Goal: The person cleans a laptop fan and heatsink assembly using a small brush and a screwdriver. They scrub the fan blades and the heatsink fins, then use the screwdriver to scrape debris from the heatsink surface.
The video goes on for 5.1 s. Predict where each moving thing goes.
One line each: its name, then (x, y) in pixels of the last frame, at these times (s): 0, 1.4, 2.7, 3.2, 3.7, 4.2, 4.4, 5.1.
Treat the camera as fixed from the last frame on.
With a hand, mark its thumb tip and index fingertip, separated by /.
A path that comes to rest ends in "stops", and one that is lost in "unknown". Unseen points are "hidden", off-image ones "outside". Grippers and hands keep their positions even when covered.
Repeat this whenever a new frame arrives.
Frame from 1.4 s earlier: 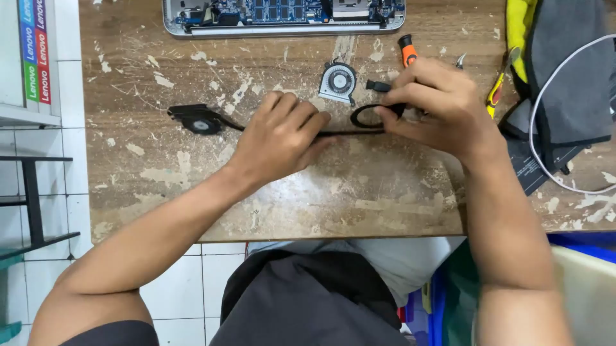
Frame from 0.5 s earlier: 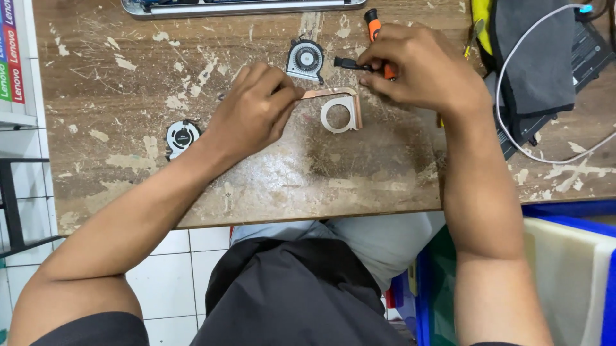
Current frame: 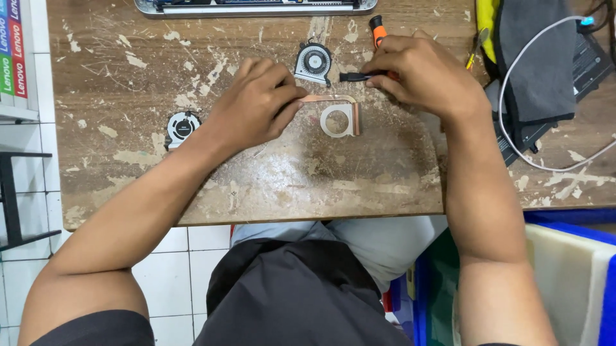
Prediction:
small black brush: (363, 76) (367, 81) (366, 96) (358, 100) (348, 101) stops
left hand: (303, 105)/(303, 94) (309, 106)/(304, 93) (332, 134)/(328, 97) (332, 131)/(324, 97) (338, 138)/(330, 96) (332, 123)/(325, 102) (331, 121)/(324, 103) (334, 142)/(328, 97)
right hand: (372, 82)/(365, 68) (373, 90)/(369, 85) (345, 110)/(351, 105) (342, 117)/(347, 110) (348, 103)/(352, 100) (343, 110)/(339, 109) (340, 112)/(338, 108) (332, 119)/(336, 112)

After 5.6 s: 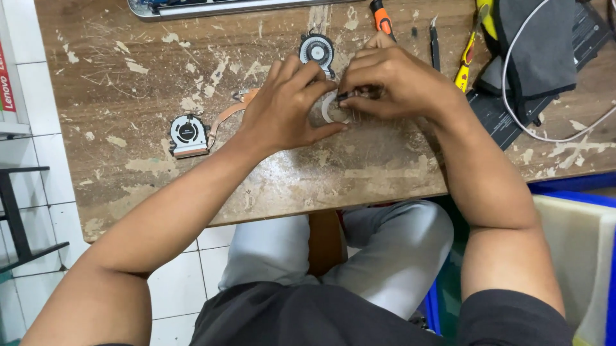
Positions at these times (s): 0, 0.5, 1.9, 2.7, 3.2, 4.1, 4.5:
copper heatsink with attached fan: (254, 97) (254, 97) (241, 99) (239, 101) (240, 102) (242, 100) (252, 95)
small black brush: (356, 93) (351, 80) (337, 86) (324, 99) (326, 105) (351, 77) (359, 86)
yellow and red toothbrush: (468, 55) (468, 55) (468, 55) (468, 55) (468, 55) (468, 55) (471, 71)
left hand: (341, 131)/(334, 85) (343, 128)/(332, 85) (329, 130)/(322, 87) (315, 136)/(311, 89) (316, 116)/(310, 94) (307, 104)/(311, 93) (306, 110)/(315, 93)
right hand: (341, 107)/(345, 98) (346, 90)/(345, 81) (336, 95)/(342, 91) (314, 105)/(322, 103) (314, 115)/(318, 111) (360, 82)/(370, 73) (468, 44)/(490, 47)

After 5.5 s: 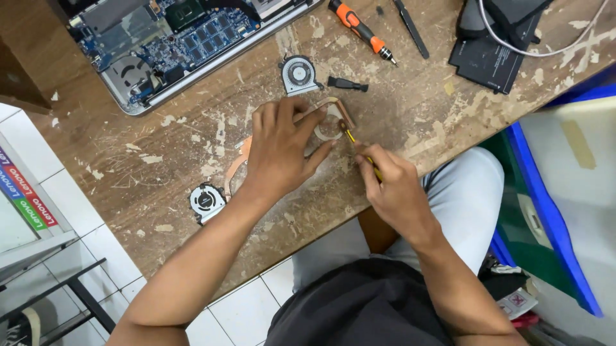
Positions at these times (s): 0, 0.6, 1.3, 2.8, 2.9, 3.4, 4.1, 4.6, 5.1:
yellow and red toothbrush: (365, 157) (353, 144) (353, 145) (354, 148) (353, 148) (343, 152) (356, 175) (358, 162) (355, 151)
left hand: (330, 143)/(322, 117) (331, 142)/(320, 121) (329, 142)/(318, 118) (329, 142)/(315, 113) (330, 141)/(315, 113) (329, 143)/(315, 109) (299, 125)/(315, 111) (313, 127)/(313, 111) (316, 127)/(314, 111)
right hand: (361, 159)/(358, 161) (348, 143)/(346, 141) (347, 145)/(349, 146) (349, 147)/(347, 147) (352, 145)/(349, 147) (341, 149)/(341, 149) (350, 167)/(349, 168) (353, 161)/(355, 153) (353, 150)/(353, 146)

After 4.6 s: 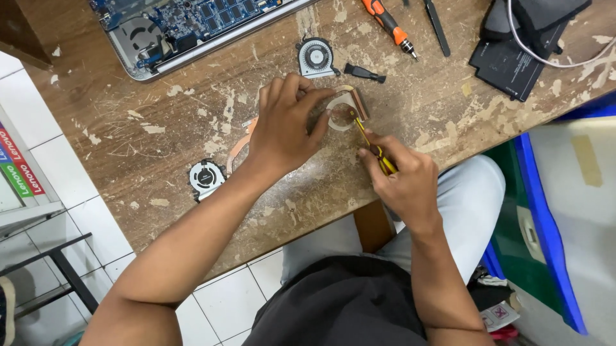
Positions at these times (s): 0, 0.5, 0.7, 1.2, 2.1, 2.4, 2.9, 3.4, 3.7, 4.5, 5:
small black brush: (364, 73) (364, 73) (364, 73) (364, 73) (364, 73) (364, 73) (364, 73) (363, 74) (343, 109) (345, 108) (342, 101)
yellow and red toothbrush: (374, 149) (373, 139) (372, 135) (353, 143) (372, 146) (364, 136) (408, 89) stops
left hand: (326, 112)/(328, 96) (330, 112)/(330, 95) (324, 111)/(329, 96) (311, 108)/(328, 96) (314, 111)/(327, 107) (314, 111)/(326, 107) (321, 110)/(326, 103) (325, 111)/(328, 95) (339, 114)/(343, 86) (343, 111)/(348, 110) (336, 104)/(338, 105)
right hand: (363, 151)/(366, 144) (364, 140)/(364, 137) (362, 132)/(360, 132) (346, 142)/(345, 140) (366, 144)/(366, 145) (357, 135)/(359, 132) (397, 86)/(403, 73) (370, 82)/(367, 75) (347, 114)/(355, 92) (379, 97)/(369, 91) (358, 110)/(364, 89)

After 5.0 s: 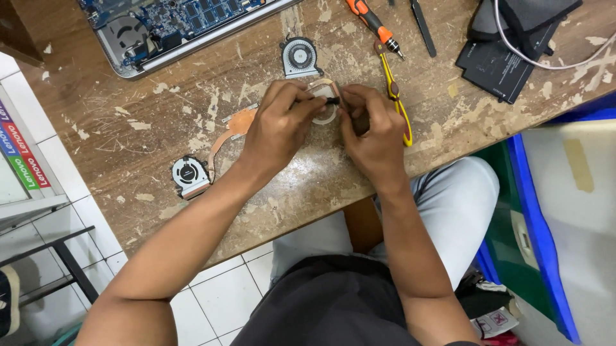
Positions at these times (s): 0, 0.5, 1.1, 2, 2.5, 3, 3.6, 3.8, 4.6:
copper heatsink with attached fan: (244, 121) (240, 125) (241, 126) (239, 129) (234, 131) (238, 128) stops
small black brush: (324, 101) (318, 90) (325, 103) (320, 112) (325, 114) (347, 112) (332, 102) (333, 102) (375, 88)
left hand: (319, 104)/(321, 105) (316, 97)/(317, 97) (323, 108)/(323, 106) (328, 113)/(323, 108) (328, 117)/(322, 98) (324, 130)/(316, 106) stops
right hand: (340, 110)/(345, 90) (339, 115)/(345, 94) (342, 116)/(346, 95) (333, 117)/(336, 97) (329, 115)/(327, 113) (338, 107)/(352, 118) (324, 100)/(335, 106) (326, 102)/(336, 103) (367, 80)/(378, 88)

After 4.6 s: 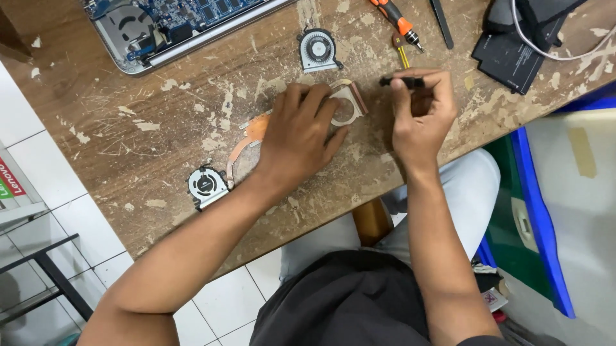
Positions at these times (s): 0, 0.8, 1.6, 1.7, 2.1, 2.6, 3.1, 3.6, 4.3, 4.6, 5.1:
copper heatsink with attached fan: (260, 127) (260, 128) (257, 129) (255, 130) (246, 130) (240, 137) stops
small black brush: (402, 83) (365, 113) (378, 95) (381, 85) (393, 49) (317, 72) (298, 96) stops
left hand: (345, 127)/(335, 102) (345, 126)/(346, 96) (339, 125)/(341, 105) (336, 127)/(340, 104) (330, 126)/(323, 96) (270, 76)/(278, 86) (283, 112)/(266, 114) (283, 119)/(274, 112) stops
right hand: (394, 75)/(404, 83) (354, 110)/(367, 117) (365, 89)/(380, 97) (371, 83)/(383, 88) (382, 50)/(399, 53) (307, 84)/(333, 78) (291, 112)/(297, 98) (291, 112)/(306, 102) (289, 108)/(303, 101) (291, 106)/(305, 99) (291, 113)/(308, 102)

